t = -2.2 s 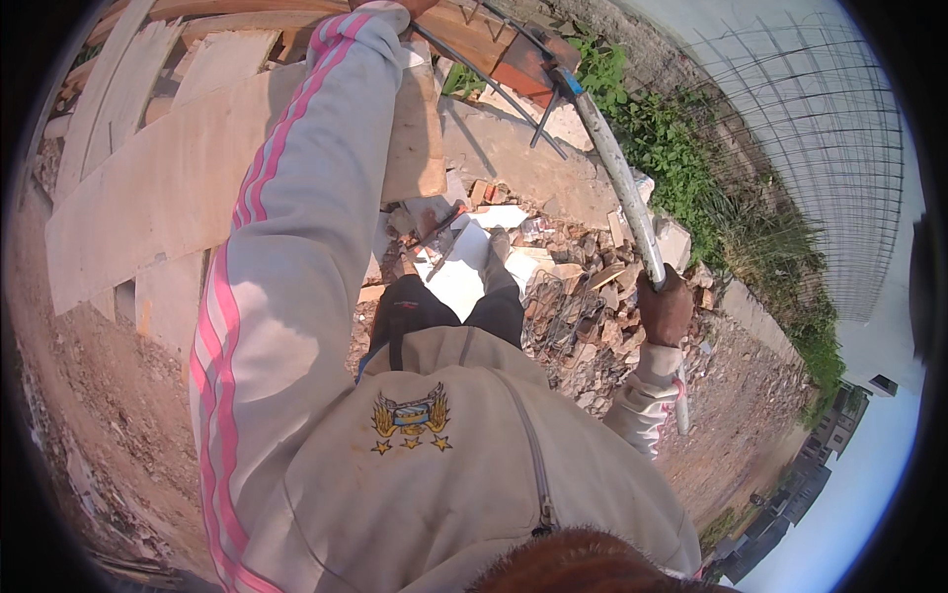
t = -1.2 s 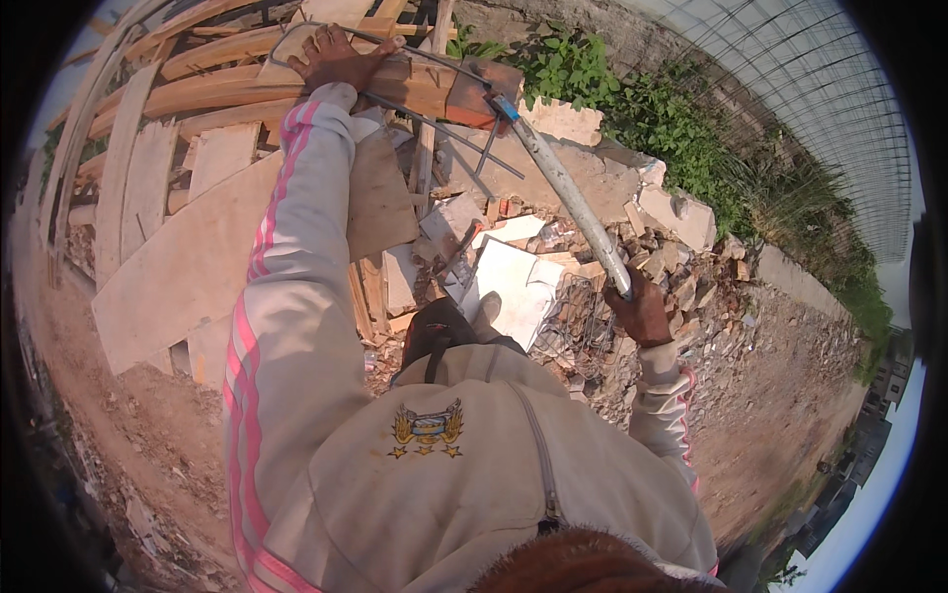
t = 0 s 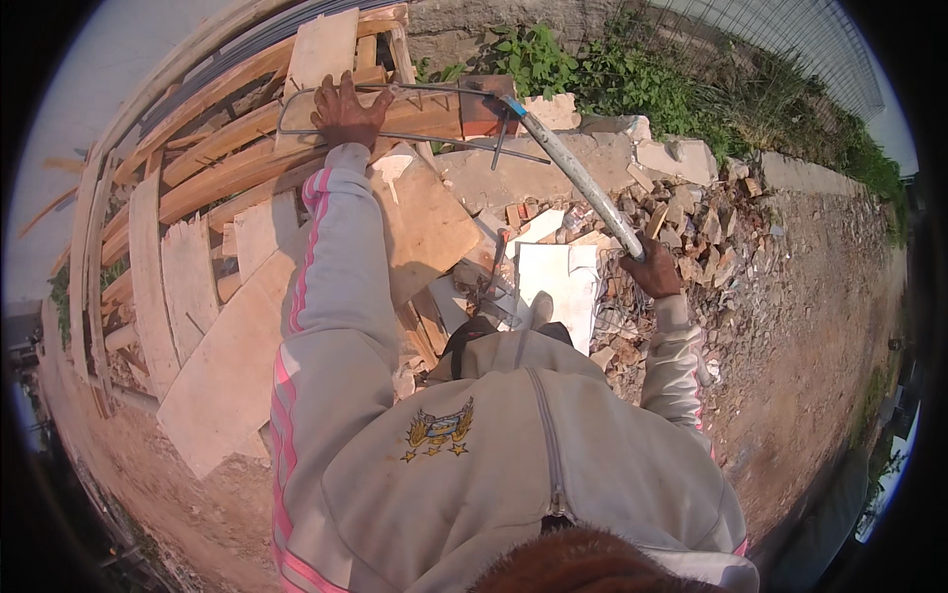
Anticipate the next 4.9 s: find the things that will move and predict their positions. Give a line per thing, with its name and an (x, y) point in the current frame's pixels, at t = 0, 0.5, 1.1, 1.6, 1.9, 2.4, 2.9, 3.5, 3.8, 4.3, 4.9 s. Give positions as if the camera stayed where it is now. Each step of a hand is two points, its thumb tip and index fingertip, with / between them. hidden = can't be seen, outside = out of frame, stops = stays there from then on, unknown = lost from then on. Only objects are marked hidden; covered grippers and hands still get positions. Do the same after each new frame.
long white metal rebar bender with blue tip: (600, 200) (559, 139) (590, 97) (587, 57) (566, 52) (512, 80) (513, 81) (522, 76) (532, 43) (572, 40) (538, 85)
rectangular bent rebar stirrup: (403, 113) (394, 111) (382, 95) (429, 107) (478, 160) (487, 211) (459, 215) (466, 216) (474, 189) (442, 116) (397, 111)
left hand: (396, 95)/(348, 75) (381, 92)/(377, 81) (366, 89)/(351, 82) (398, 108)/(388, 112) (431, 170)/(438, 181) (458, 237)/(451, 248) (404, 298)/(407, 310) (413, 297)/(417, 316) (421, 296)/(419, 306) (338, 204)/(321, 181) (280, 144)/(278, 131)
right hand: (621, 261)/(628, 243) (540, 157)/(546, 153) (566, 118)/(570, 119) (568, 89)/(568, 90) (561, 93)/(553, 85) (514, 104)/(514, 101) (514, 109)/(513, 106) (522, 106)/(522, 105) (538, 85)/(532, 81) (569, 71)/(551, 68) (505, 137)/(508, 139)

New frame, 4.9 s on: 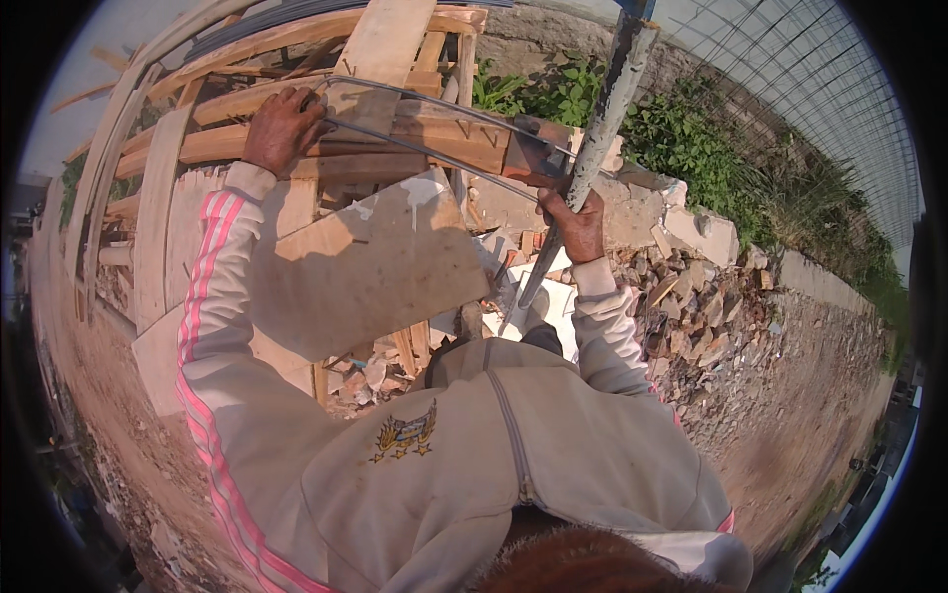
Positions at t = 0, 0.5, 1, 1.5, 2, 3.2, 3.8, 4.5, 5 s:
long white metal rebar bender with blue tip: (595, 148) (524, 150) (530, 166) (692, 205) (685, 146) (666, 125) (658, 249) (652, 280) (646, 285)
left hand: (317, 126)/(318, 112) (346, 119)/(339, 110) (416, 106)/(377, 76) (422, 95)/(362, 71) unknown
right hand: (545, 191)/(546, 193) (519, 199)/(528, 184) (538, 222)/(547, 201) (691, 245)/(695, 236) (702, 161)/(705, 151) (683, 124)/(682, 113) (663, 273)/(675, 263) (667, 365)/(670, 355) (674, 378)/(684, 372)

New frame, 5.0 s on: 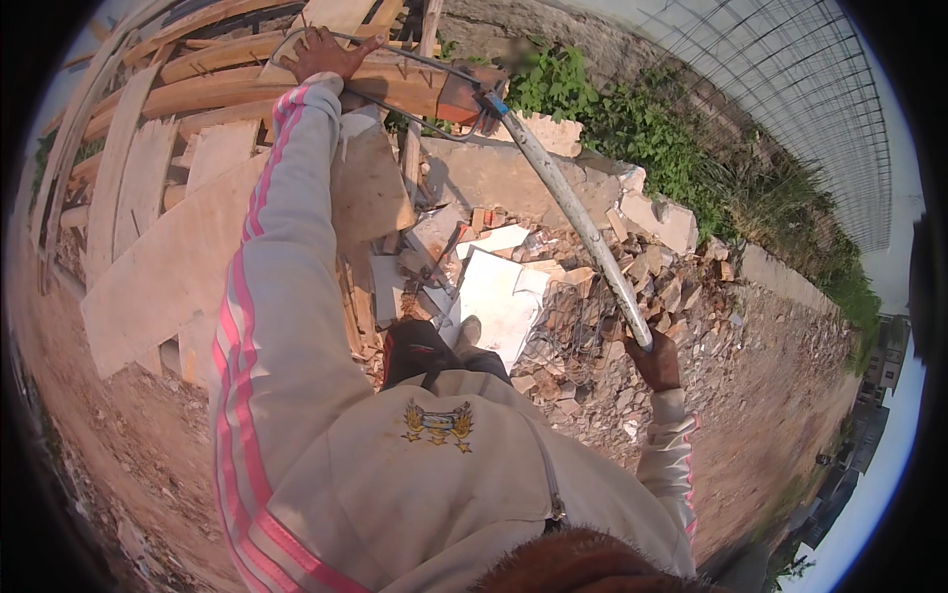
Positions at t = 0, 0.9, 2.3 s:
long white metal rebar bender with blue tip: (592, 242) (542, 308) (441, 295)
rectangular bent rebar stirrup: (382, 82) (402, 71) (406, 71)
left hand: (377, 45)/(320, 24) (398, 39)/(351, 19) (391, 42)/(348, 27)
right hand: (627, 340)/(638, 335) (516, 415)/(526, 413) (402, 402)/(426, 396)

